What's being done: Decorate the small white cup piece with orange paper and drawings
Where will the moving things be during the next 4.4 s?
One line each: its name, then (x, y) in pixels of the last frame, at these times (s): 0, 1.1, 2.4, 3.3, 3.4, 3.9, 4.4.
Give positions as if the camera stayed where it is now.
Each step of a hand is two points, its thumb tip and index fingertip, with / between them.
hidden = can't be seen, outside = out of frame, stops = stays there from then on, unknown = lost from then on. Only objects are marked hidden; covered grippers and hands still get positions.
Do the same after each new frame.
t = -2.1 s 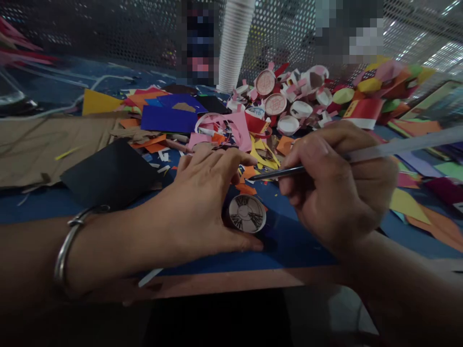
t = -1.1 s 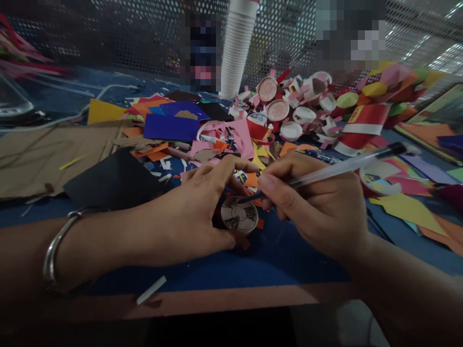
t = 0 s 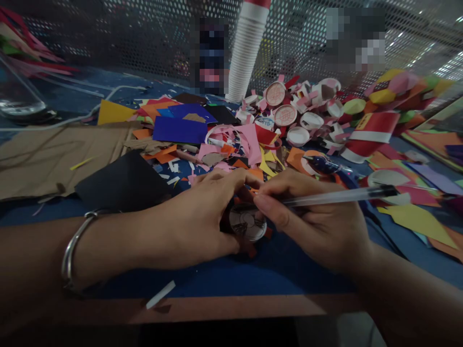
clear pen with black ends: (318, 200) (321, 195) (331, 196) (329, 195) (329, 194) (331, 195) (329, 201)
left hand: (250, 249)/(263, 198) (250, 250)/(263, 194) (250, 244)/(251, 205) (249, 244)/(254, 205) stops
right hand: (256, 202)/(261, 211) (260, 199)/(264, 211) (261, 197)/(261, 207) (265, 198)/(267, 209) (265, 197)/(266, 208) (269, 196)/(269, 204) (274, 201)/(271, 207)

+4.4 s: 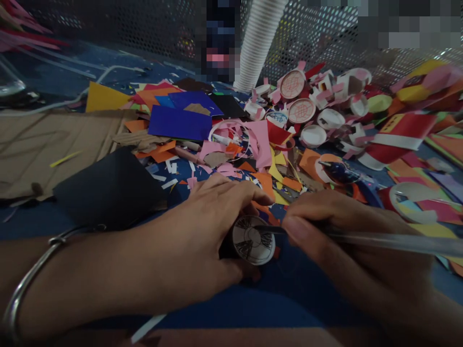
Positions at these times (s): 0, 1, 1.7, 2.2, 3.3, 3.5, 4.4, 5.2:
clear pen with black ends: (369, 240) (364, 239) (357, 230) (359, 231) (360, 229) (359, 227) (357, 242) (379, 231)
right hand: (289, 223)/(287, 233) (292, 231)/(293, 255) (276, 222)/(275, 237) (287, 219)/(284, 238) (279, 222)/(278, 237) (282, 217)/(282, 235) (285, 230)/(287, 256) (285, 222)/(290, 243)

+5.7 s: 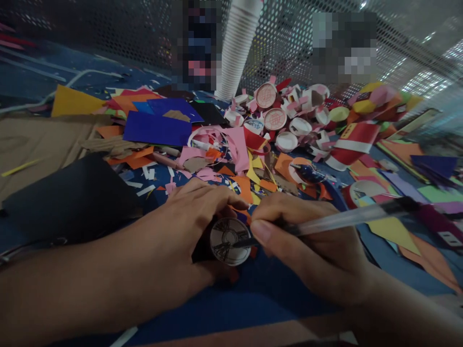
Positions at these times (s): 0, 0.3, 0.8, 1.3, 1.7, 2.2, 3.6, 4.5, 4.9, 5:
clear pen with black ends: (318, 225) (310, 223) (331, 220) (325, 219) (326, 220) (328, 230) (323, 225) (319, 225) (329, 231) (330, 234)
left hand: (228, 259)/(236, 226) (230, 260)/(236, 228) (236, 275)/(243, 218) (232, 267)/(240, 225) (228, 266)/(241, 226) (227, 271)/(245, 221) (229, 271)/(244, 222) (225, 268)/(244, 221) (226, 276)/(246, 220) (227, 279)/(247, 221)
right hand: (253, 228)/(261, 249) (247, 228)/(254, 245) (263, 214)/(267, 235) (260, 217)/(263, 230) (258, 219)/(262, 234) (260, 230)/(266, 246) (252, 224)/(253, 235) (251, 223)/(253, 235) (261, 226)/(266, 245) (261, 230)/(263, 249)

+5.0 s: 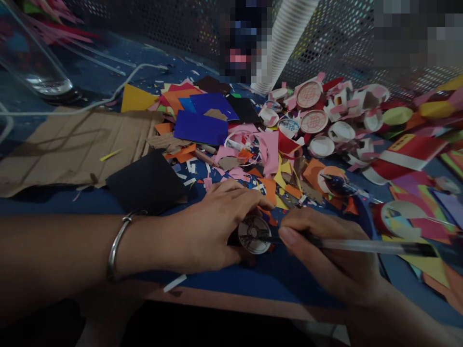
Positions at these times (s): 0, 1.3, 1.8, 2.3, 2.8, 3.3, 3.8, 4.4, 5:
small white cup piece with drawings and orange tabs: (255, 233) (254, 234) (254, 233) (254, 230) (243, 192) (242, 221) stops
clear pen with black ends: (345, 245) (338, 240) (342, 241) (358, 240) (292, 232) (262, 229) stops
pink colored pencil: (205, 157) (205, 157) (205, 157) (205, 157) (205, 154) (206, 151) (206, 148) (228, 149) (264, 294)
left hand: (248, 258)/(270, 218) (248, 256)/(272, 218) (246, 254)/(270, 218) (247, 250)/(267, 210) (242, 212)/(260, 172) (237, 218)/(266, 182) (209, 148)/(220, 145) (225, 158)/(223, 157) (257, 224)/(264, 236)
right hand: (283, 229)/(283, 244) (276, 227)/(278, 239) (283, 226)/(284, 242) (295, 217)/(292, 222) (284, 212)/(270, 204) (325, 224)/(317, 218) (318, 219)/(310, 215) (317, 225)/(310, 221) (292, 215)/(278, 212)

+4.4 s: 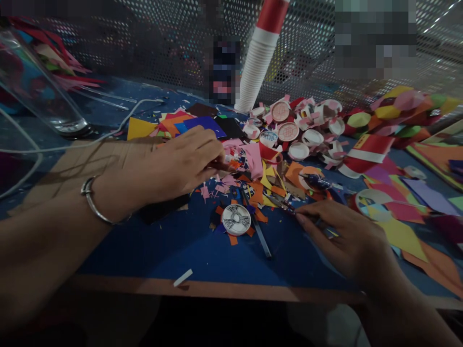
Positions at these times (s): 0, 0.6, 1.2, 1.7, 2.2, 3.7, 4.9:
pink colored pencil: (219, 162) (255, 275) hidden hidden (284, 242) (268, 214) (272, 210)
left hand: (217, 169)/(216, 169) (247, 219)/(253, 226) (232, 200)/(240, 200) (221, 190)/(229, 189) (233, 224)/(240, 204) (236, 242)/(237, 213) (235, 244)/(237, 210)
right hand: (300, 217)/(295, 214) (273, 208)/(263, 207) (249, 286)/(243, 277) (252, 286)/(251, 296) (298, 229)/(292, 229) (273, 216)/(263, 213) (278, 208)/(274, 211)

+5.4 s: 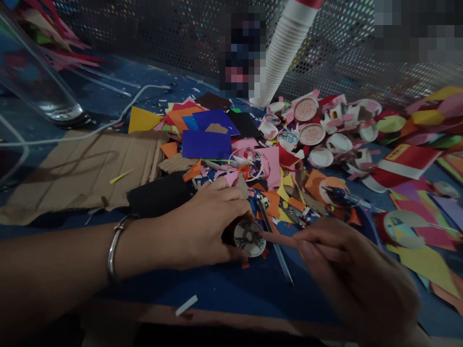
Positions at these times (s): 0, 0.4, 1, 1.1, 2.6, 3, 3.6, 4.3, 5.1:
pink colored pencil: (304, 247) (301, 243) (299, 248) (298, 247) (299, 252) (318, 243) (333, 251) (334, 254) (297, 248)
left hand: (250, 262)/(248, 229) (249, 262)/(248, 230) (249, 263)/(247, 231) (249, 263)/(247, 230) (252, 268)/(248, 232) (227, 178)/(229, 178) (206, 160)/(216, 158) (202, 162)/(200, 154) (217, 172)/(225, 167)
right hand: (305, 240)/(299, 247) (299, 240)/(293, 242) (297, 250)/(280, 238) (297, 250)/(280, 238) (307, 259)/(286, 247) (326, 249)/(308, 243) (325, 244)/(315, 244) (333, 243)/(320, 248) (292, 247)/(283, 245)

